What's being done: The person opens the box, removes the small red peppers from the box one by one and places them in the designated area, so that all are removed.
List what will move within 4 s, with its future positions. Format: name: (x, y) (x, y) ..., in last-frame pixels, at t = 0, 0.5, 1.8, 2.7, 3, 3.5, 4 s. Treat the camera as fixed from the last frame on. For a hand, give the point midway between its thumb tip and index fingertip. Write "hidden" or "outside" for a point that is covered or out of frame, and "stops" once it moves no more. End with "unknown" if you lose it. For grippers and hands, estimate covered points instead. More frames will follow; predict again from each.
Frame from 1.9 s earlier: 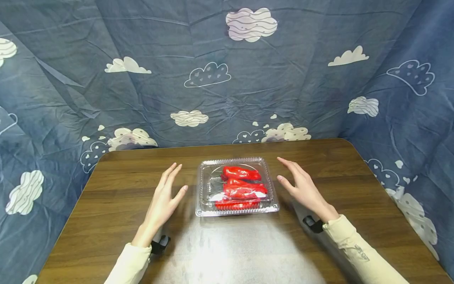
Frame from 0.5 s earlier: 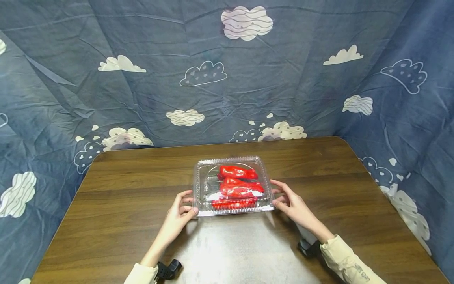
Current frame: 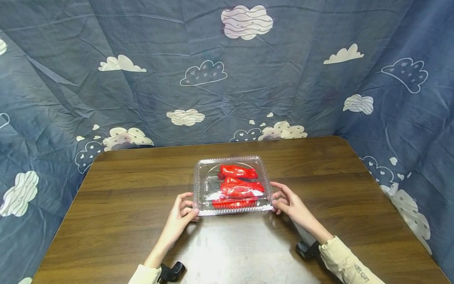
right hand: (277, 192) (276, 193) (276, 199) (276, 204) (276, 205) (275, 206) (277, 197)

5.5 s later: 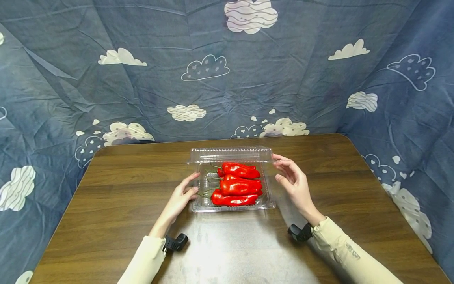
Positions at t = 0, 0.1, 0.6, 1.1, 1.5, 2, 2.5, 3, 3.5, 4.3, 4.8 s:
clear plastic clamshell box: (232, 181) (232, 181) (227, 180) (220, 180) (215, 180) (210, 180) (207, 181) (205, 185) stops
left hand: (205, 180) (206, 180) (201, 184) (194, 188) (189, 191) (183, 194) (180, 196) (177, 197) (176, 199) (176, 193) (177, 193)
right hand: (281, 170) (280, 167) (273, 162) (264, 154) (256, 149) (249, 145) (245, 146) (241, 150) (241, 154) (241, 155) (237, 159)

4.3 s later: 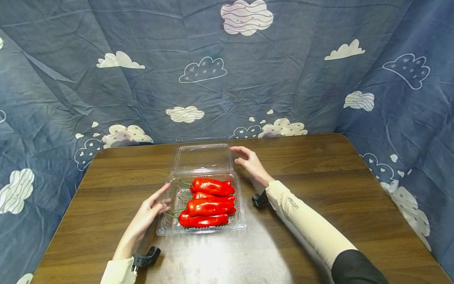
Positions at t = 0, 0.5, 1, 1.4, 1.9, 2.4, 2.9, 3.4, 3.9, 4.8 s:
red pepper: (210, 207) (210, 207) (210, 207) (210, 207) (213, 209) (216, 209) (218, 204) (225, 192) (231, 185) (243, 180)
right hand: (239, 155) (235, 159) (222, 182) (215, 194) (213, 202) (216, 206) (221, 197) (227, 183) (234, 176) (247, 171)

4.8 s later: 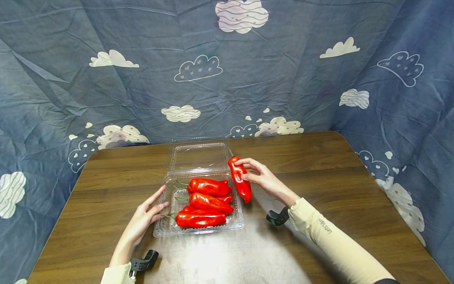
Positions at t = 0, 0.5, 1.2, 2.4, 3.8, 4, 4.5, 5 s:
right hand: (244, 170) (251, 168) (254, 170) (250, 174) (248, 167) (244, 169) (231, 175) (223, 177)

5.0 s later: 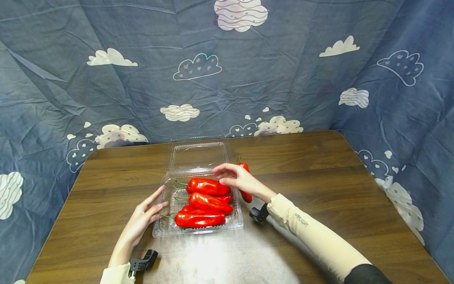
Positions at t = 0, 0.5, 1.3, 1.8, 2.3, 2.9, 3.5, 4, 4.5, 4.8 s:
red pepper: (209, 186) (209, 186) (208, 189) (210, 188) (211, 188) (213, 183) (219, 180) (224, 176) (234, 177) (241, 177)
right hand: (223, 177) (217, 179) (214, 188) (214, 190) (215, 186) (217, 179) (223, 175) (229, 171) (238, 170) (246, 170)

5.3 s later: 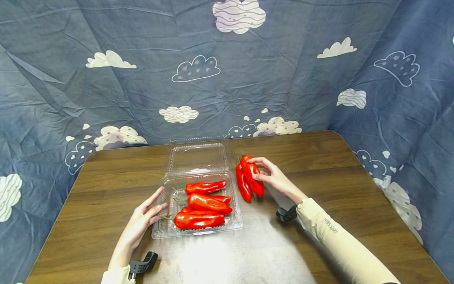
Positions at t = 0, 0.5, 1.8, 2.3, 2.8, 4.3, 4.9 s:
right hand: (256, 169) (262, 169) (261, 172) (265, 168) (259, 168) (227, 184) (222, 193)

